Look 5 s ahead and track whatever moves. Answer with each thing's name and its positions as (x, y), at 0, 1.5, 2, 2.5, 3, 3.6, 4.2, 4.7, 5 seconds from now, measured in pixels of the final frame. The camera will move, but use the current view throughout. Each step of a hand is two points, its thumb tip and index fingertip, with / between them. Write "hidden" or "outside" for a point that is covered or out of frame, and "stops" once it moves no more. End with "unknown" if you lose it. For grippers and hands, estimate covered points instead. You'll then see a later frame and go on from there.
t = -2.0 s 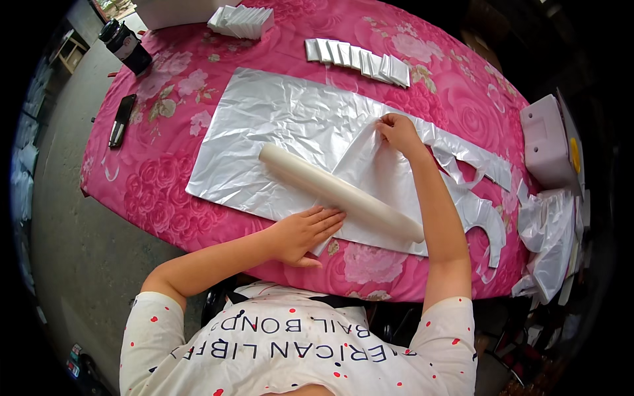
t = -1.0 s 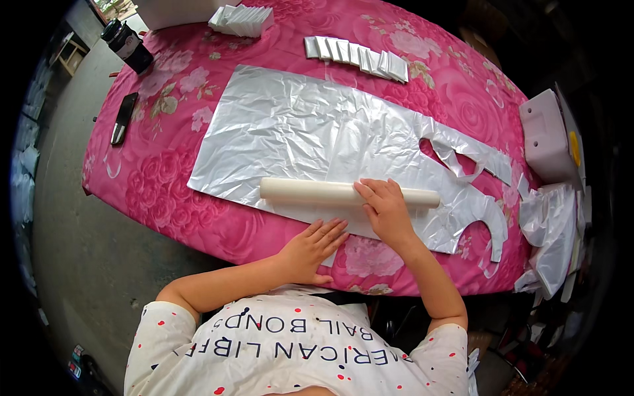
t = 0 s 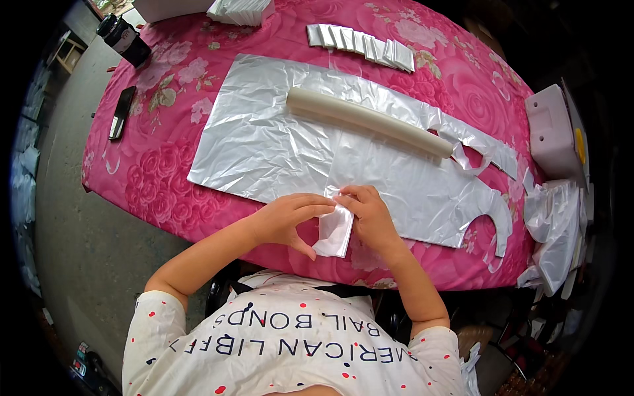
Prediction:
folded white plastic apron: (337, 213) (349, 171) (342, 199) (344, 174) (353, 179) (349, 191) (251, 248) (267, 205) (407, 56)
left hand: (318, 245)/(331, 211) (330, 185)/(343, 168) (321, 220)/(338, 202) (330, 183)/(316, 146) (357, 205)/(356, 156) (359, 212)/(348, 153) (246, 266)/(257, 267) (254, 228)/(254, 200) (286, 70)/(277, 57)
right hand: (353, 213)/(339, 197) (365, 179)/(357, 162) (355, 215)/(347, 207) (354, 176)/(358, 191) (357, 178)/(360, 193) (354, 181)/(360, 159) (235, 259)/(241, 216) (280, 206)/(279, 197) (413, 56)/(414, 55)

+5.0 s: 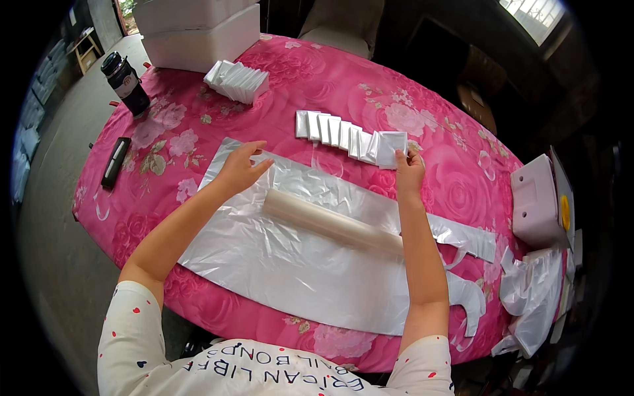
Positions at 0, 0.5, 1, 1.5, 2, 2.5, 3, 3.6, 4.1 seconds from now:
folded white plastic apron: (392, 148) (366, 145) hidden hidden hidden hidden hidden hidden hidden
small batch of folded white aprons: (342, 135) (337, 136) (346, 128) (317, 266) (319, 261) (318, 257) (277, 107) (270, 95) (274, 95)
left hand: (270, 161)/(264, 144) (318, 117)/(304, 122) (354, 146)/(344, 131) (321, 288)/(309, 229) (320, 281)/(314, 233) (313, 273)/(310, 242) (272, 113)/(266, 100) (273, 101)/(259, 72) (268, 108)/(281, 85)
right hand: (398, 149)/(399, 147) (369, 144)/(382, 148) (346, 147)/(356, 141) (314, 281)/(338, 241) (306, 274)/(326, 240) (307, 271)/(313, 251) (307, 295)/(325, 263) (313, 293)/(319, 274) (315, 293)/(319, 276)

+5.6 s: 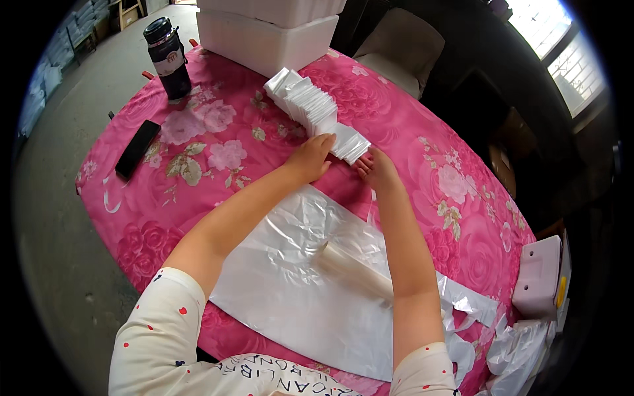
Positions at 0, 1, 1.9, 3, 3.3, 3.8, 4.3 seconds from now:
white plastic tube: (374, 280) (374, 280) (374, 280) (374, 280) (374, 280) (374, 280) (382, 297)
small batch of folded white aprons: (346, 144) (333, 114) (339, 101) (349, 102) stops
large stack of folded white aprons: (301, 101) (296, 93) (312, 88) (318, 87) stops
left hand: (329, 162)/(335, 134) (310, 100)/(294, 108) (295, 72)/(281, 82) (291, 96)/(284, 102) (289, 101)/(279, 102) (287, 183)/(277, 159) (352, 341)/(362, 311)
right hand: (370, 145)/(367, 152) (314, 136)/(348, 112) (323, 117)/(356, 94) (343, 122)/(366, 107) (345, 122)/(365, 109) (384, 245)/(391, 227) (381, 345)/(397, 329)

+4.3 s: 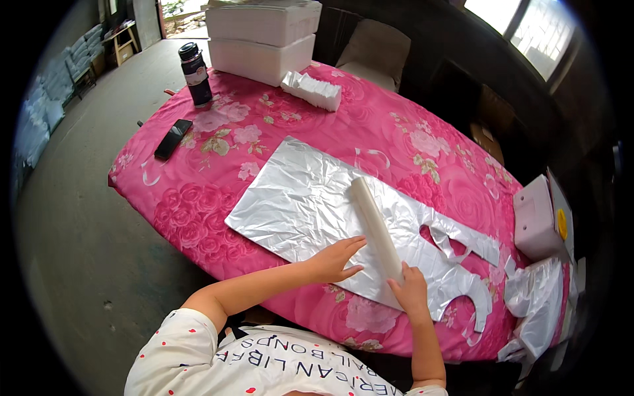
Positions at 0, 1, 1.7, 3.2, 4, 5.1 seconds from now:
white plastic tube: (379, 236) (384, 274) (387, 275) (389, 279) stops
white plastic apron: (349, 226) (349, 226) (361, 242) (365, 236) (345, 216) (326, 218)
left hand: (358, 267)/(361, 238) (386, 310)/(393, 277) (383, 306)/(396, 285) (375, 277)/(385, 255) (379, 278)/(387, 256) (286, 229)/(287, 205)
right hand: (389, 279)/(400, 261) (447, 293)/(461, 278) (477, 303)/(480, 301) (390, 286)/(388, 300) (442, 180)/(445, 164) (318, 214)/(331, 210)

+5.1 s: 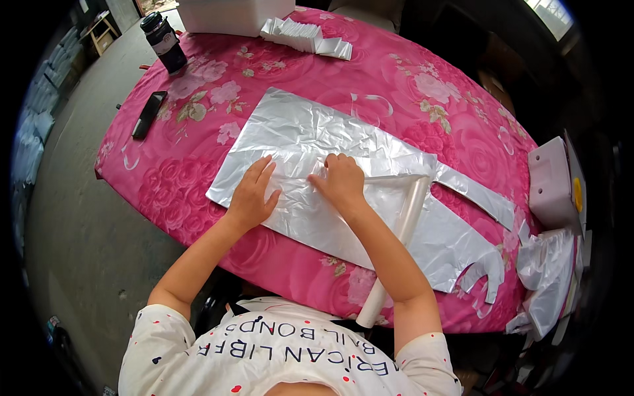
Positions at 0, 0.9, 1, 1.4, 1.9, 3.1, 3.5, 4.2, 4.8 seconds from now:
white plastic tube: (398, 249) (398, 249) (398, 249) (389, 245) (305, 204) (308, 186) (315, 205) (280, 260) (231, 279)
white plastic apron: (322, 178) (356, 184) (356, 184) (356, 184) (313, 181) (317, 159) (330, 175) (301, 238) (385, 203)
left hand: (278, 193)/(276, 166) (367, 179)/(374, 154) (392, 185)/(397, 162) (375, 191)/(386, 174) (223, 210)/(225, 193) (280, 269)/(292, 249) (291, 246)/(298, 251) (261, 290)/(262, 292) (210, 301)/(222, 293)
right hand: (313, 173)/(329, 167) (503, 237)/(500, 234) (491, 236)/(492, 231) (378, 248)/(383, 222) (308, 239)/(303, 210) (296, 170)/(304, 154) (289, 215)/(301, 198) (349, 187)/(350, 192) (431, 171)/(431, 174)

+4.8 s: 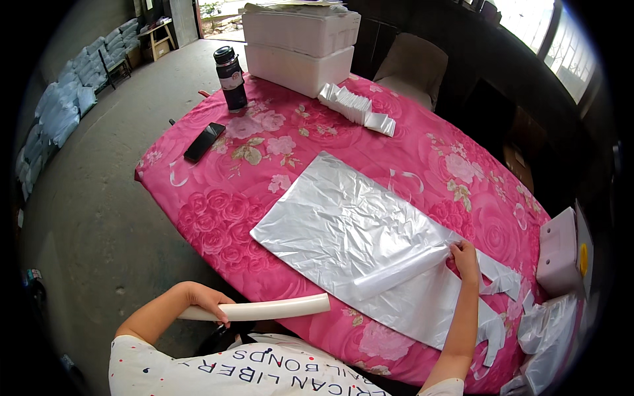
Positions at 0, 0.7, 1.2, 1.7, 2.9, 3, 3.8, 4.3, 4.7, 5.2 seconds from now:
white plastic tube: (253, 311) (357, 261) (362, 268) (408, 260) (415, 236) stops
white plastic apron: (404, 270) (386, 264) (386, 268) (379, 281) (370, 304) (368, 305) (383, 275) (384, 273) (375, 297) (380, 277)
left hand: (228, 325)/(240, 321) (348, 322)/(370, 297) (344, 345)/(367, 311) (346, 351)/(368, 319) (349, 329)/(368, 311) (344, 319)/(370, 299) (365, 301)/(378, 275) (361, 284)/(378, 269) (354, 307)/(372, 295) (369, 277)/(364, 246)
right hand: (450, 245)/(449, 248) (410, 231)/(411, 233) (389, 291)/(392, 273) (431, 306)/(439, 282) (374, 307)/(372, 293) (374, 305)/(372, 293) (384, 283)/(385, 287) (392, 284)/(392, 270) (384, 302)/(379, 295) (386, 280)/(386, 290)

